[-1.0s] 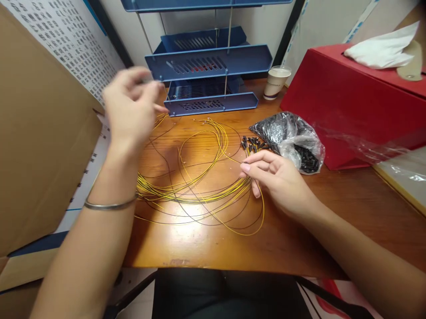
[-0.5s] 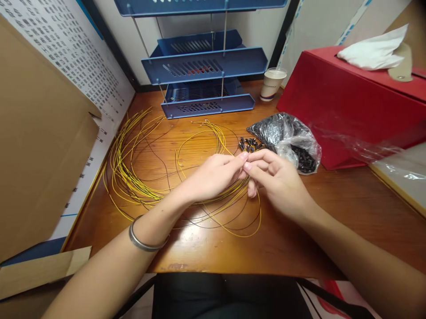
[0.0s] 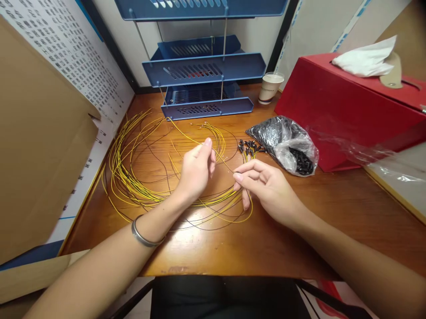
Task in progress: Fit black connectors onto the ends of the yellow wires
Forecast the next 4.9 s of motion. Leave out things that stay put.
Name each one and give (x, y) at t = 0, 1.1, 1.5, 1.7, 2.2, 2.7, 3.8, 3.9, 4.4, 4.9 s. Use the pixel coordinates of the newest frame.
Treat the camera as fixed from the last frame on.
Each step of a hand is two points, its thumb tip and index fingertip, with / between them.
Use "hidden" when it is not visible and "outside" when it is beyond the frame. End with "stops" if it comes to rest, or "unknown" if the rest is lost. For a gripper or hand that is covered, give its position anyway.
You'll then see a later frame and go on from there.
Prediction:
single yellow wire: (216, 153) (210, 151) (200, 151) (190, 145) (179, 141) (182, 143) (188, 170) (188, 171) (185, 172) (183, 175)
left hand: (217, 138)/(216, 165) (212, 129)/(207, 156) (238, 156)/(229, 177) (222, 143)/(217, 161) (225, 142)/(215, 163) (224, 198)/(225, 199) (226, 199)/(230, 203) (226, 197)/(228, 203) (235, 180)/(231, 184) (233, 166)/(226, 168)
right hand: (232, 174)/(236, 176) (236, 172)/(240, 174) (237, 169)/(241, 171) (237, 170)/(240, 173) (239, 169)/(241, 172) (251, 160)/(255, 165) (250, 163)/(253, 168) (250, 163)/(253, 168) (252, 164)/(255, 167) (248, 166)/(250, 169)

